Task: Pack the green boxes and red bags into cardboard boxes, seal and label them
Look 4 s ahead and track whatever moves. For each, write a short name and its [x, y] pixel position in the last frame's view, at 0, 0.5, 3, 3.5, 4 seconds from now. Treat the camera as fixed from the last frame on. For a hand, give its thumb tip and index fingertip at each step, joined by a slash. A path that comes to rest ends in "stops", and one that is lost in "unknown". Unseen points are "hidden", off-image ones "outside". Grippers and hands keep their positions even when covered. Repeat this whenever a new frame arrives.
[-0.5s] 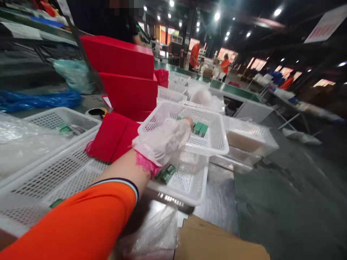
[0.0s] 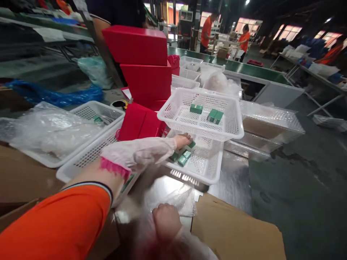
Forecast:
clear bubble wrap bag: [168, 206] [163, 211] [177, 190] [170, 189] [166, 190]
bunch of small green boxes: [190, 144] [185, 143] [154, 232] [153, 230] [151, 228]
left hand: [188, 146]/[191, 146] [180, 151]/[190, 139] [157, 231]/[157, 228] [157, 223]/[155, 227] [152, 220]/[152, 225]
right hand: [158, 220]/[154, 218] [158, 210]/[158, 210] [174, 206]/[172, 203] [168, 203]/[172, 198] [167, 198]/[171, 197]

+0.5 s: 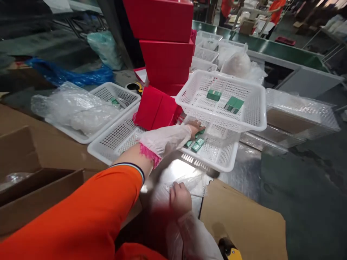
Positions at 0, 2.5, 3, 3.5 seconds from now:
clear bubble wrap bag: [176, 189] [188, 173] [182, 172] [178, 173]
bunch of small green boxes: [200, 131] [171, 205] [170, 203] [169, 202]
left hand: [194, 138]/[205, 128] [173, 204]/[173, 202] [173, 198]/[171, 201] [169, 195]/[169, 199]
right hand: [174, 188]/[174, 188] [187, 186]/[186, 184] [181, 183]/[185, 180] [181, 179]/[185, 179]

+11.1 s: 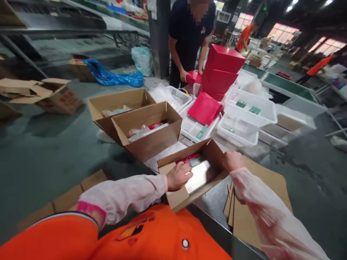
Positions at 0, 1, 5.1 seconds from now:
long cardboard box: [194, 173] [194, 187] [206, 181]
left hand: [189, 176]/[191, 175] [175, 179]/[181, 178] unknown
right hand: [226, 160]/[226, 160] [188, 197]/[198, 179] [223, 165]/[222, 166]

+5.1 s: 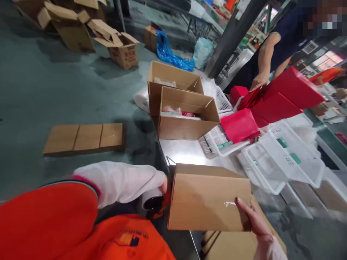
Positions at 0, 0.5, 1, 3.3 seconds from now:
long cardboard box: [210, 199] [211, 192] [211, 187] [215, 181]
yellow tape dispenser: hidden [178, 168] [155, 195] [183, 157]
right hand: [240, 197]/[235, 195] [213, 224]/[224, 199] [211, 210]/[225, 190] [193, 174]/[199, 158]

